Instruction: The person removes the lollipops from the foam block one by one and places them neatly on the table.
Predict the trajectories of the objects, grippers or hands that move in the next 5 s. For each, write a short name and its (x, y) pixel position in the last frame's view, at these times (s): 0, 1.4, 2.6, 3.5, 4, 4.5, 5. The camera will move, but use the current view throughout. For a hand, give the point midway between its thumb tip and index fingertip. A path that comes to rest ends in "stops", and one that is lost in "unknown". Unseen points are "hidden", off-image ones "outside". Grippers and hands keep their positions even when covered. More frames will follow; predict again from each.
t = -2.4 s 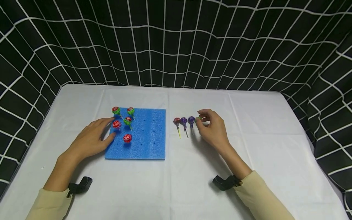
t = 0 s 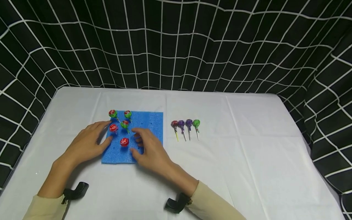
red lollipop: (124, 142) (125, 142) (123, 141) (134, 135) (149, 129) (160, 128) (177, 126)
right hand: (143, 138) (136, 141) (137, 138) (145, 135) (160, 129) (170, 129) (186, 126)

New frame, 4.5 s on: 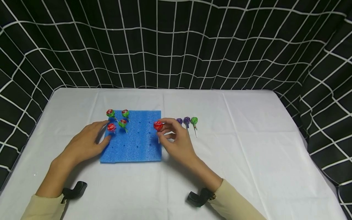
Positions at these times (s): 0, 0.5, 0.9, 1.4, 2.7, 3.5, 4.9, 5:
red lollipop: (158, 126) (176, 124) (184, 120) (197, 117) (202, 122) stops
right hand: (168, 127) (184, 124) (192, 121) (203, 118) (208, 122) (207, 119) (153, 124) (149, 125)

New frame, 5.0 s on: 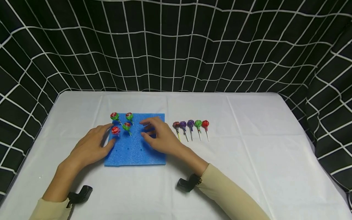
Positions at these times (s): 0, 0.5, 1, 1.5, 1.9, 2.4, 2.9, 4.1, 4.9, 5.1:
green and red lollipop: (127, 126) (127, 126) (126, 126) (126, 126) (126, 126) (128, 123) (136, 124) (173, 121) (188, 122) (193, 122)
right hand: (152, 127) (143, 126) (140, 126) (139, 126) (139, 126) (141, 122) (148, 124) (182, 122) (196, 123) (200, 123)

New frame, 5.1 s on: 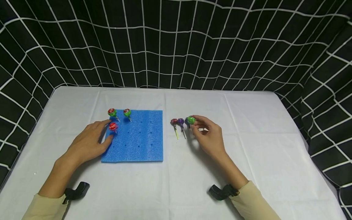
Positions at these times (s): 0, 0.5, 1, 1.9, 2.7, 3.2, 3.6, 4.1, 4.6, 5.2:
green and red lollipop: (191, 120) (201, 121) (209, 120) stops
right hand: (198, 121) (207, 121) (215, 121) (217, 122) (218, 116) (206, 116) (192, 119) (175, 120) (155, 122) (136, 126)

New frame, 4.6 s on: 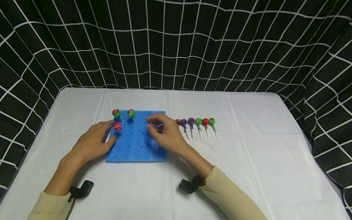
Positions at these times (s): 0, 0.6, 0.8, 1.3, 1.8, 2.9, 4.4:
pink lollipop: (117, 126) (117, 126) (117, 126) (115, 127) (114, 126) (118, 125) (159, 119)
right hand: (158, 123) (140, 126) (137, 126) (130, 127) (129, 125) (131, 124) (168, 120)

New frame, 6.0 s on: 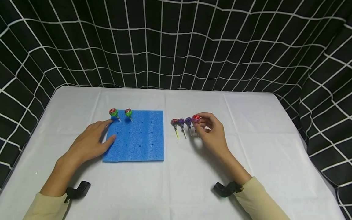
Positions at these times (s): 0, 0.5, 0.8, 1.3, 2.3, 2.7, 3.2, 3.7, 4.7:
pink lollipop: (196, 119) (206, 117) (210, 118) (218, 118) stops
right hand: (202, 120) (210, 118) (214, 119) (222, 119) (222, 121) (223, 120) (223, 118) (211, 116) (170, 114)

